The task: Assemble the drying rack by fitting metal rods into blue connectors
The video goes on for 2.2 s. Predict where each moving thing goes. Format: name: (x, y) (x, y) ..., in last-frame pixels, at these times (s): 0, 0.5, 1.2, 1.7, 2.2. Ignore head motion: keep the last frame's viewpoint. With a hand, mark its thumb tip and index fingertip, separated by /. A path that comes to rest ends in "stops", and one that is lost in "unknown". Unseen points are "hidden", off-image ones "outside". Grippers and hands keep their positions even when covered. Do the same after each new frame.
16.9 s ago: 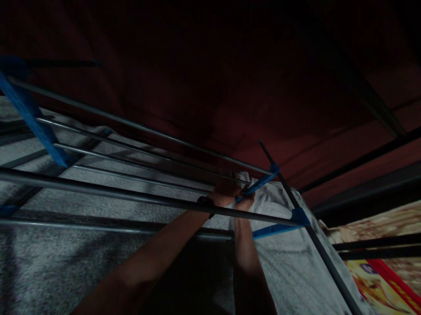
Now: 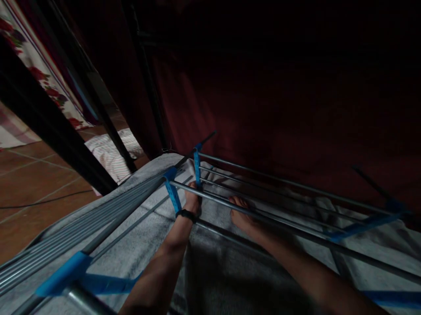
left hand: (199, 184)/(198, 183) (199, 191)/(200, 185) (202, 190)/(201, 192) stops
right hand: (234, 210)/(227, 203) (230, 201)/(225, 195) stops

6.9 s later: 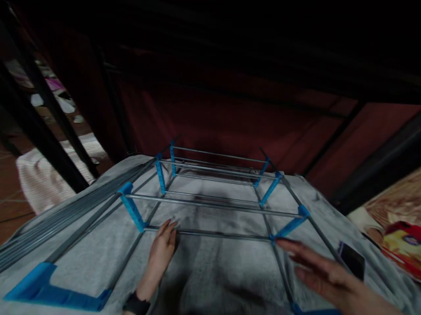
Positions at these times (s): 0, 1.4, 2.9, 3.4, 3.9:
left hand: (176, 231)/(180, 224) (69, 234)/(75, 223) unknown

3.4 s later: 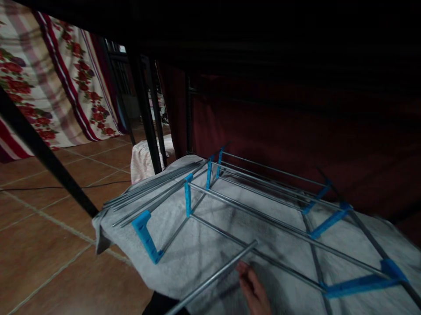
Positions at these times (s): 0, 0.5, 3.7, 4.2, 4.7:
gray metal rod: hidden (228, 268) (262, 212) stops

